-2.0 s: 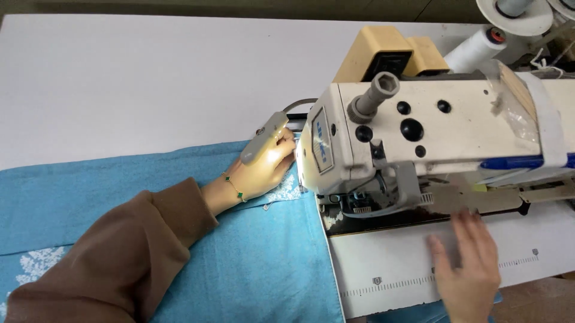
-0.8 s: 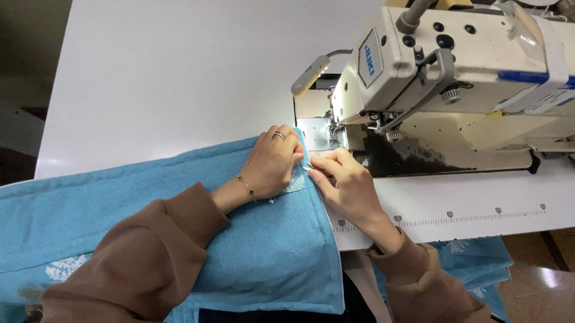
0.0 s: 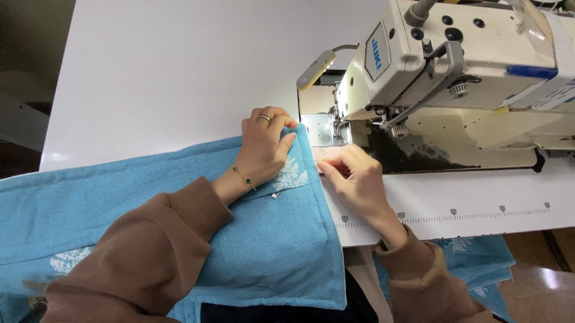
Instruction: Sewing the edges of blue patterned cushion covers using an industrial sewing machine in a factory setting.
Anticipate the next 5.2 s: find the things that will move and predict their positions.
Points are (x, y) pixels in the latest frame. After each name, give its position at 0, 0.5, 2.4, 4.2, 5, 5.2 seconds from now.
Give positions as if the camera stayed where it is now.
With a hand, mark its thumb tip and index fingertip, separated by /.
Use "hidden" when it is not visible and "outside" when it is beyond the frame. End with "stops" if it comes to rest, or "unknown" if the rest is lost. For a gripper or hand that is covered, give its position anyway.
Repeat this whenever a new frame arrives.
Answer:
blue embroidered cushion cover: (467, 254) (467, 254) (445, 246) (93, 240) (173, 206) (174, 205)
metal thread snips: (336, 167) (346, 173) (468, 176) stops
left hand: (295, 135)/(295, 130) (303, 157)/(291, 156) (295, 274)/(317, 266) unknown
right hand: (320, 164)/(325, 165) (332, 176)/(339, 167) (423, 277)/(424, 284) (295, 259)/(292, 263) unknown

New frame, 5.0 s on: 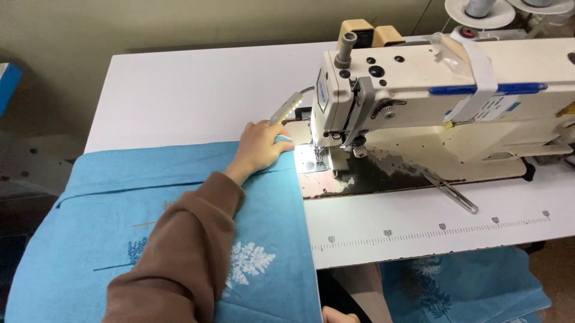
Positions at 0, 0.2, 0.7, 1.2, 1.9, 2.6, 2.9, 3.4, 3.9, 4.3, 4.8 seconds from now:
blue embroidered cushion cover: (166, 238) (165, 237) (166, 222) (185, 205) (201, 196) (209, 152) (204, 133) (185, 133) (188, 120) (191, 109) (190, 108)
left hand: (291, 145)/(286, 141) (299, 150)/(295, 145) (302, 151)/(291, 145) (306, 136)/(303, 137) (311, 132)/(305, 137) (324, 102)/(304, 96) (316, 81)/(303, 73) (314, 100)/(326, 81) (316, 128)/(311, 117) (314, 105)/(304, 100) (312, 101)/(304, 95)

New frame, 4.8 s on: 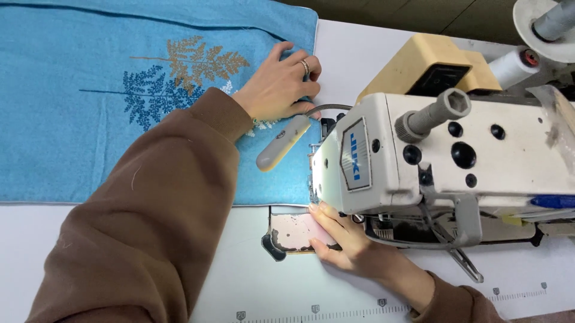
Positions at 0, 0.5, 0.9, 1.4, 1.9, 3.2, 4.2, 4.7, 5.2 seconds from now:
blue embroidered cushion cover: (130, 99) (116, 105) (72, 149) outside (174, 295) (183, 289) (193, 222) (200, 262) (210, 234)
left hand: (315, 107)/(306, 95) (106, 201)/(153, 181) (37, 251)/(77, 224) outside (301, 257)/(317, 221) (307, 160)/(296, 155) (317, 70)/(302, 60) (174, 297)/(151, 242) (144, 164)/(116, 140)
right hand: (315, 239)/(316, 211) (311, 257)/(319, 250) (274, 254)/(258, 254) outside outside/(317, 322) (322, 312)/(309, 305) (320, 279)/(314, 257) outside outside

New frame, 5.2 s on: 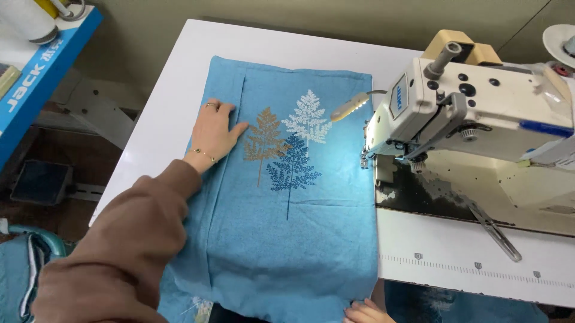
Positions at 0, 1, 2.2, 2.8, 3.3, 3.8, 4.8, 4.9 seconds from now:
blue embroidered cushion cover: (279, 184) (281, 187) (268, 168) (290, 113) (290, 99) (287, 94) (296, 72) (296, 72)
left hand: (247, 124)/(232, 107) (245, 149)/(232, 121) (366, 130)/(362, 114) (381, 83)/(367, 67) (366, 76)/(388, 66) (362, 127)/(363, 123) (272, 152)/(297, 146) (246, 149)/(274, 139)
right hand: outside/(340, 314) (352, 316)/(356, 306) unknown

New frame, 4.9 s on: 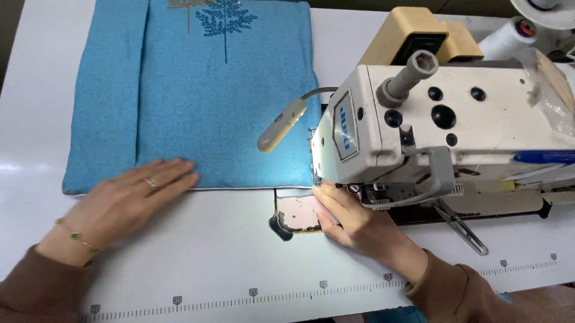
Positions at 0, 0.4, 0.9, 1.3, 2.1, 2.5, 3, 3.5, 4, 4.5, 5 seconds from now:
blue embroidered cushion cover: (202, 81) (179, 105) (130, 278) (127, 278) (120, 262) (135, 201) (145, 160) (130, 150) (139, 137) (143, 137) (142, 127)
left hand: (158, 197)/(194, 178) (112, 238)/(143, 223) (305, 305)/(305, 276) (308, 231)/(320, 200) (305, 150)/(301, 148) (317, 115)/(302, 109) (310, 58)/(295, 52) (305, 139)/(317, 118) (318, 137)/(307, 125) (303, 195)/(310, 193) (297, 189)/(305, 180)
right hand: (320, 212)/(316, 193) (293, 219)/(290, 210) outside/(313, 319) (333, 317)/(323, 296) (326, 319)/(311, 309) (323, 286)/(309, 267) (337, 232)/(309, 215) (343, 232)/(314, 211) (353, 230)/(311, 203) (325, 231)/(313, 203) (317, 227)/(310, 199)

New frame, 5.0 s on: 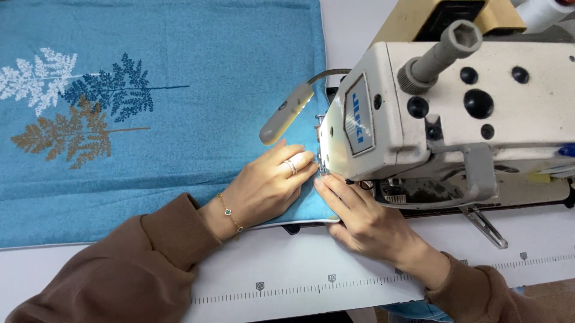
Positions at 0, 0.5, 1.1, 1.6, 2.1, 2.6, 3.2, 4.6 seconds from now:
blue embroidered cushion cover: (139, 112) (143, 106) (152, 77) (144, 73) (134, 82) (131, 82) (138, 79) outside
left hand: (305, 176)/(314, 166) (328, 143)/(326, 111) (306, 94)/(306, 89) (254, 184)/(265, 171) (53, 177)/(86, 161) (2, 181)/(38, 160) outside/(26, 158) outside
right hand: (327, 215)/(319, 187) (330, 226)/(326, 208) (328, 206)/(324, 181) (330, 210)/(326, 189) (322, 240)/(330, 232) (319, 234)/(329, 229) (322, 237)/(340, 234) outside

